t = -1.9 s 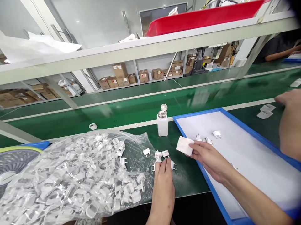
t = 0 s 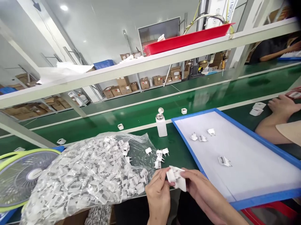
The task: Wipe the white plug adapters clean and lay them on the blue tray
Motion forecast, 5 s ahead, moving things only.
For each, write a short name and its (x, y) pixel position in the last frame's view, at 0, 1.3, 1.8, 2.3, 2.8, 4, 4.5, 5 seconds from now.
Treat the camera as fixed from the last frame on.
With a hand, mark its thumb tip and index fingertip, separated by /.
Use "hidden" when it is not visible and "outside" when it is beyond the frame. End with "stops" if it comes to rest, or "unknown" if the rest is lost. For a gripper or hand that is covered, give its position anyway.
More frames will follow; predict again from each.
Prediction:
white wiping cloth: (179, 178) (196, 189) (189, 193) (189, 192) (180, 187) hidden hidden (215, 167)
white plug adapter: (171, 176) (178, 188) (181, 199) (177, 189) hidden (178, 162) (201, 142) (217, 127)
left hand: (166, 179)/(173, 170) (177, 190)/(182, 187) (188, 205)/(194, 199) (179, 189)/(177, 182) (174, 187)/(181, 182) (185, 164)/(179, 157) (225, 154)/(219, 133) (161, 156)/(169, 155)
right hand: (181, 171)/(179, 180) (206, 200)/(193, 189) (194, 207)/(177, 190) (189, 200)/(180, 207) (189, 206)/(174, 187) unknown

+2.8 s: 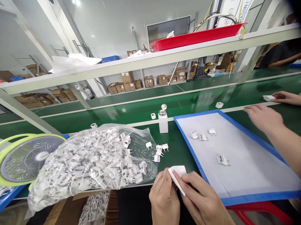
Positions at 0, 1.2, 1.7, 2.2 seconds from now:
white wiping cloth: (178, 176) hidden hidden (213, 163)
white plug adapter: hidden (178, 154) (201, 138) (219, 126)
left hand: (172, 176)/(179, 172) (184, 156)/(179, 150) (225, 152)/(220, 133) (161, 150)/(168, 149)

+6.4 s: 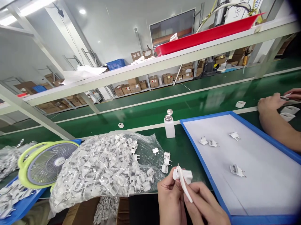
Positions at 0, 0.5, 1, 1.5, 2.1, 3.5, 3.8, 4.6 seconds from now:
white wiping cloth: hidden (193, 169) (204, 169) (275, 172) hidden (184, 172) (185, 177) (188, 184)
white plug adapter: (178, 174) (178, 171) (182, 171) (234, 147) (240, 157) stops
white plug adapter: (165, 169) (165, 169) (165, 169) (165, 169) (165, 169) (178, 174) (178, 177) (182, 179)
left hand: (186, 176)/(187, 175) (180, 173)/(182, 172) (176, 175)/(179, 164) (234, 154)/(234, 145) (166, 166)/(168, 165) (174, 173)/(183, 173) (175, 172)/(181, 172) (178, 178)/(187, 176)

